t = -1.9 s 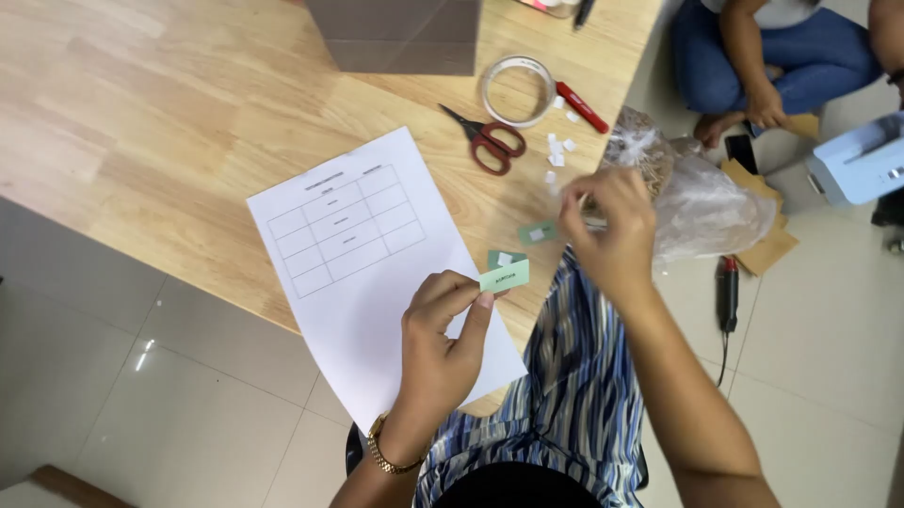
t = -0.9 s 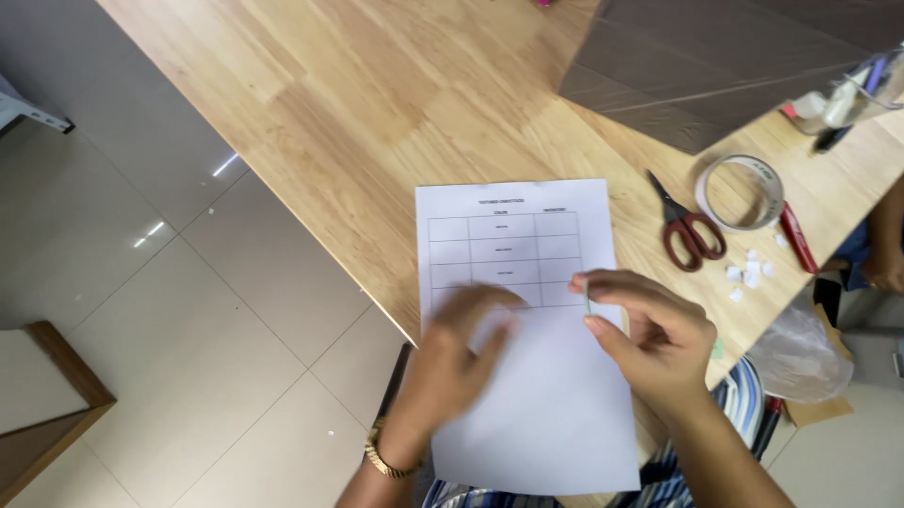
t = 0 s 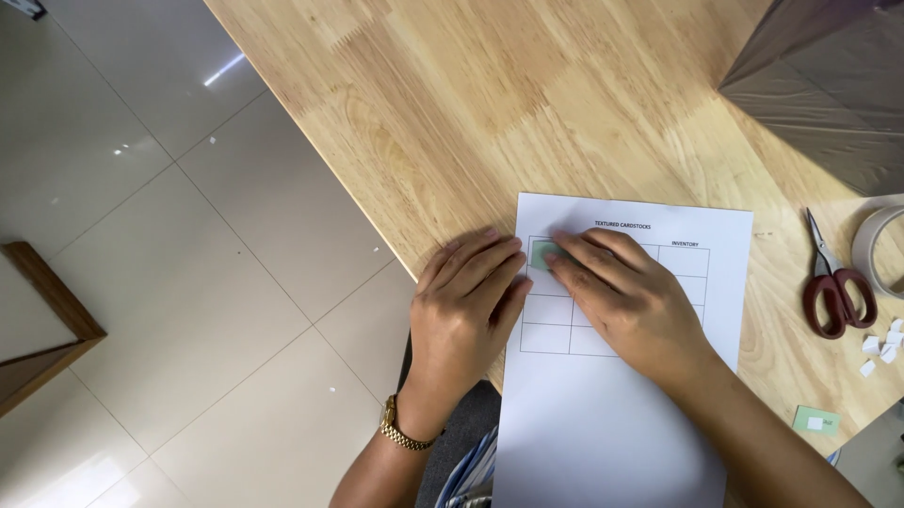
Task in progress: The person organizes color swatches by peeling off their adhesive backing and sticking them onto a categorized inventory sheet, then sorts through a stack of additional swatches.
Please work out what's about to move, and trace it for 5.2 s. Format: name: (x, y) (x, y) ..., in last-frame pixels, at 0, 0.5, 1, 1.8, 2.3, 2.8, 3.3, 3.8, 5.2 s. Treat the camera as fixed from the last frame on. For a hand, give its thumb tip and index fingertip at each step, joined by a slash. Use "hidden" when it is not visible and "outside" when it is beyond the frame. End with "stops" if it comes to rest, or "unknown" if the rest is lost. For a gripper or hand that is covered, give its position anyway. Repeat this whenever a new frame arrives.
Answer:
light sage green swatch: (815, 421) (815, 421) (815, 421) (815, 421) (815, 421) (815, 421) (833, 438) outside outside
left hand: (531, 272)/(525, 255) (526, 274)/(525, 254) (528, 272)/(524, 253) (527, 272)/(533, 258) (531, 283)/(537, 267) (523, 289)/(541, 256) (502, 431)/(509, 402) outside outside
right hand: (559, 266)/(549, 257) (557, 260)/(543, 251) (557, 260)/(541, 249) (553, 266)/(552, 256) (581, 269)/(574, 255) outside (826, 423)/(849, 435) outside outside

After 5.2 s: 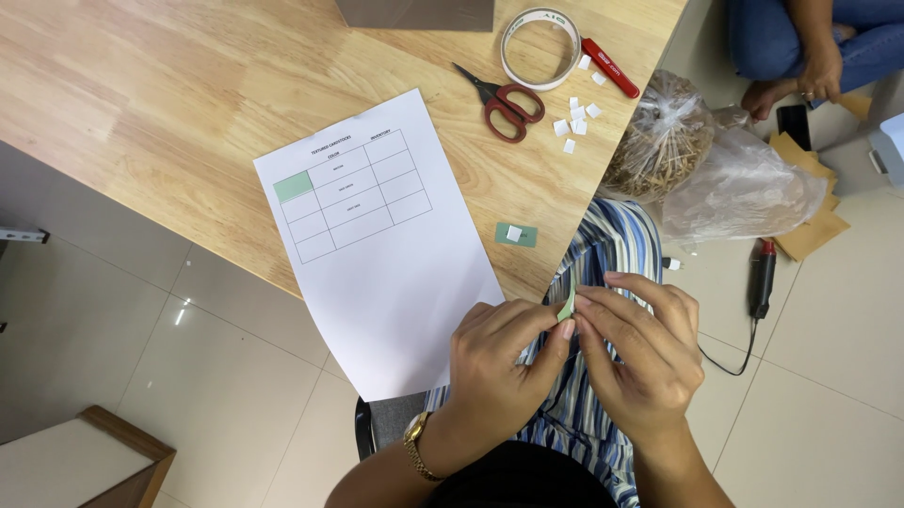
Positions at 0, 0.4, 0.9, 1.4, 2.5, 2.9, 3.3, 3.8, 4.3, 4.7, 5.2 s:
light sage green swatch: (568, 301) (544, 293) (494, 256) (440, 248) (402, 234) (429, 272) (364, 246) (221, 196) (240, 192) (242, 190) (234, 186)
left hand: (567, 319)/(562, 322) (544, 309)/(546, 315) (493, 280)/(497, 292) (447, 266)/(455, 291) (421, 252)/(437, 284) (451, 281)/(461, 307) (390, 282)/(408, 276) (289, 243)/(271, 220) (285, 239)/(276, 215) (284, 240)/(276, 213) (284, 238)/(277, 208)
right hand: (581, 309)/(577, 305) (564, 292)/(561, 300) (563, 247)/(557, 245) (551, 156)/(547, 153) (500, 118)/(499, 95) (465, 295)/(480, 275) (410, 262)/(441, 243) (290, 203)/(274, 200) (299, 208)/(288, 204) (300, 208)/(291, 204) (290, 208)/(294, 206)

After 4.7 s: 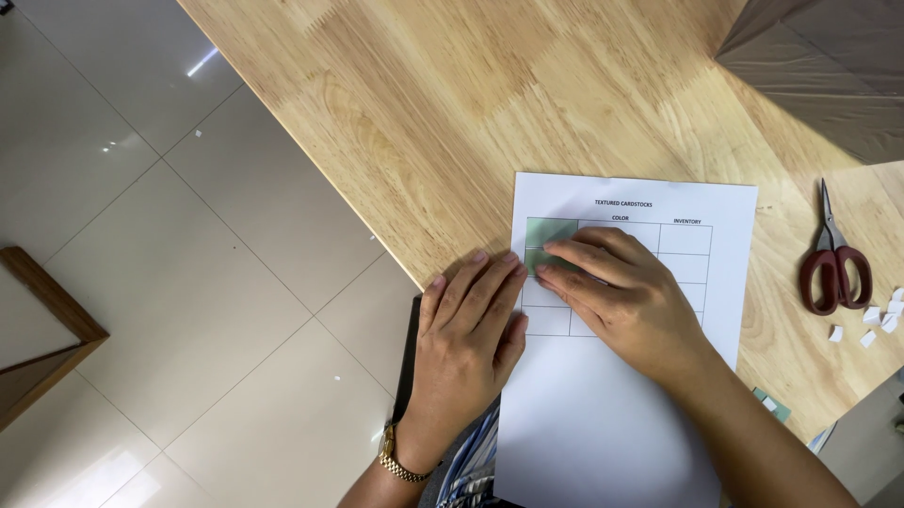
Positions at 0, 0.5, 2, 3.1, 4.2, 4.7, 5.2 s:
light sage green swatch: (544, 260) (550, 259) (562, 274) stops
darker sage green swatch: (771, 405) (771, 405) outside outside outside outside outside
left hand: (520, 312)/(524, 273) (523, 313)/(532, 270) outside outside outside outside outside
right hand: (549, 275)/(544, 266) (545, 275)/(549, 274) outside outside outside outside outside

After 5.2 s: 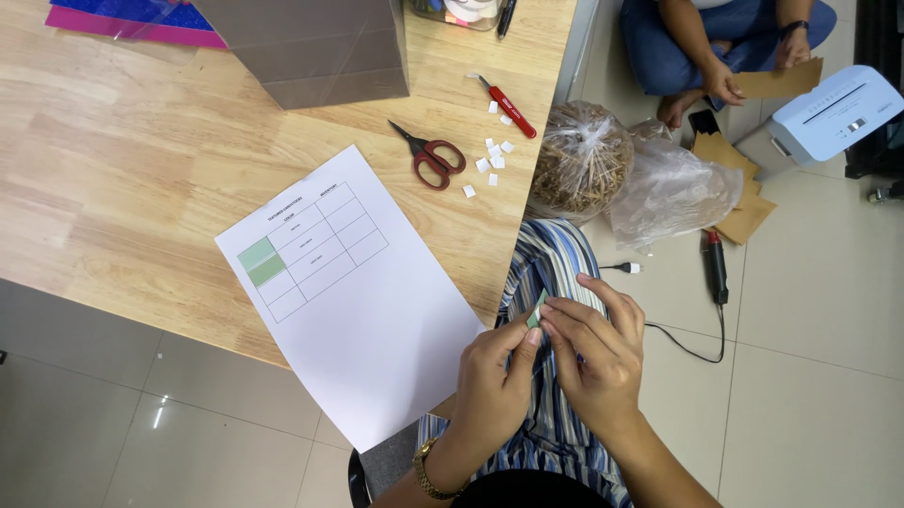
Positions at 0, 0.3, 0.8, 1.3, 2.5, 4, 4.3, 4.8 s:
white printed inventory sheet: (352, 292) (352, 292) (352, 292) (352, 292) (352, 292) (352, 292) (352, 292) (335, 307)
darker sage green swatch: (537, 310) (536, 310) (516, 310) (418, 302) (338, 291) (374, 201) (389, 195) (424, 234)
left hand: (536, 331)/(550, 312) (534, 331)/(550, 320) (516, 331)/(530, 317) (409, 317)/(432, 293) (275, 332)/(326, 291) (255, 312)/(241, 304) (253, 311)/(239, 303) (234, 342)/(226, 324)
right hand: (552, 318)/(542, 313) (551, 319)/(541, 314) (527, 311)/(528, 314) (506, 231)/(504, 233) (342, 317)/(330, 287) (372, 222)/(353, 180) (385, 217)/(372, 174) (421, 254)/(419, 213)

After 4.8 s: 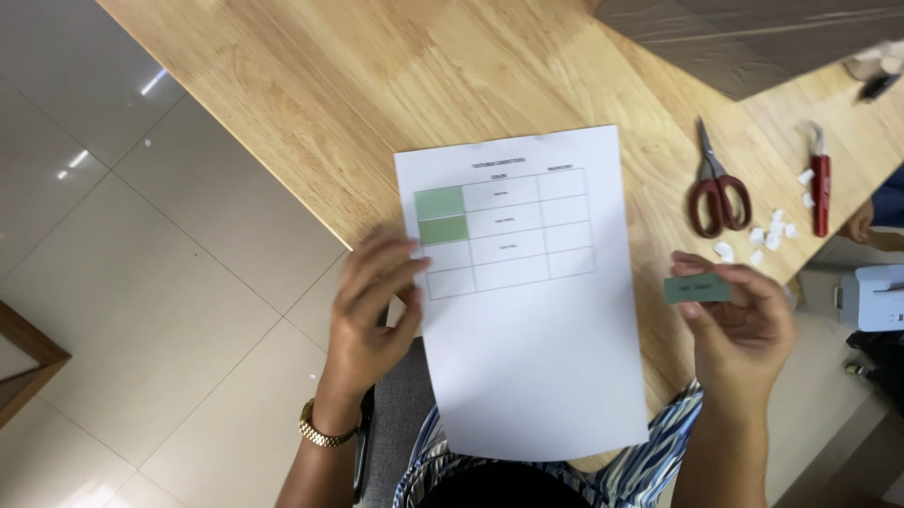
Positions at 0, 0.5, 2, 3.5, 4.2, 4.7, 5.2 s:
white printed inventory sheet: (525, 294) (499, 326) (673, 475) (694, 415) (701, 397) (697, 395) (690, 393)
light sage green swatch: (444, 229) (444, 229) (656, 425) (688, 458) (720, 464) (728, 462) (750, 467)
darker sage green swatch: (696, 289) (690, 330) (698, 332) stops
left hand: (415, 284)/(428, 264) (421, 341)/(396, 299) outside outside outside outside outside
right hand: (680, 309)/(721, 271) (678, 333)/(703, 324) outside outside outside outside outside

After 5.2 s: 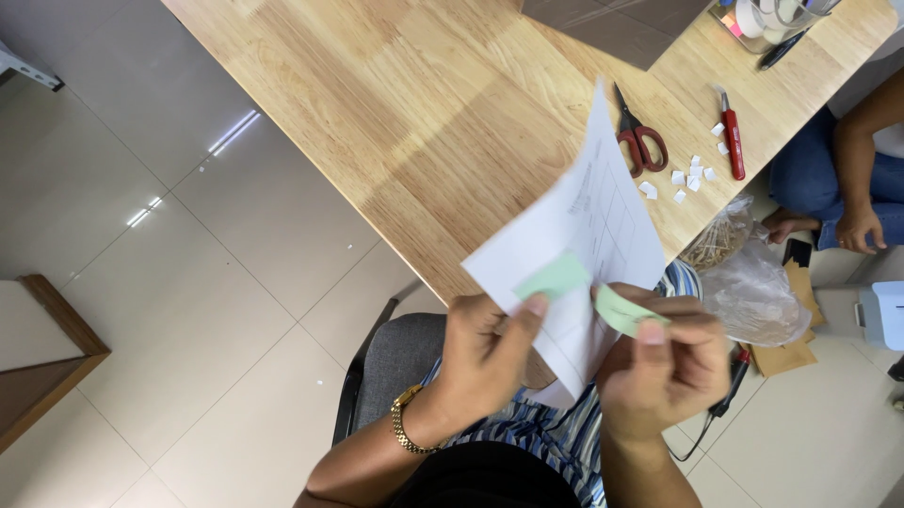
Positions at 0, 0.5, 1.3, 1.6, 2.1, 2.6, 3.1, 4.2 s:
white printed inventory sheet: (576, 254) (542, 235) (494, 246) (494, 237) (504, 246) (495, 279) (537, 287) (532, 265)
light sage green swatch: (627, 312) (656, 322) (637, 206) stops
darker sage green swatch: (613, 241) (613, 241) (613, 241) (607, 247) (619, 267) (667, 286) (692, 316) (553, 286)
left hand: (539, 301)/(513, 346) (452, 206)/(460, 201) (419, 182)/(421, 158) (428, 175)/(424, 149) (432, 187)/(439, 163) (442, 228)/(450, 189) (487, 255)/(487, 202) (547, 294)/(556, 260)
right hand: (645, 319)/(644, 333) (685, 320)/(682, 328) (656, 198)/(662, 198) (608, 266)/(611, 251) (639, 281)/(626, 270) (667, 296)/(679, 292) (683, 329)/(693, 329) (543, 308)/(558, 277)

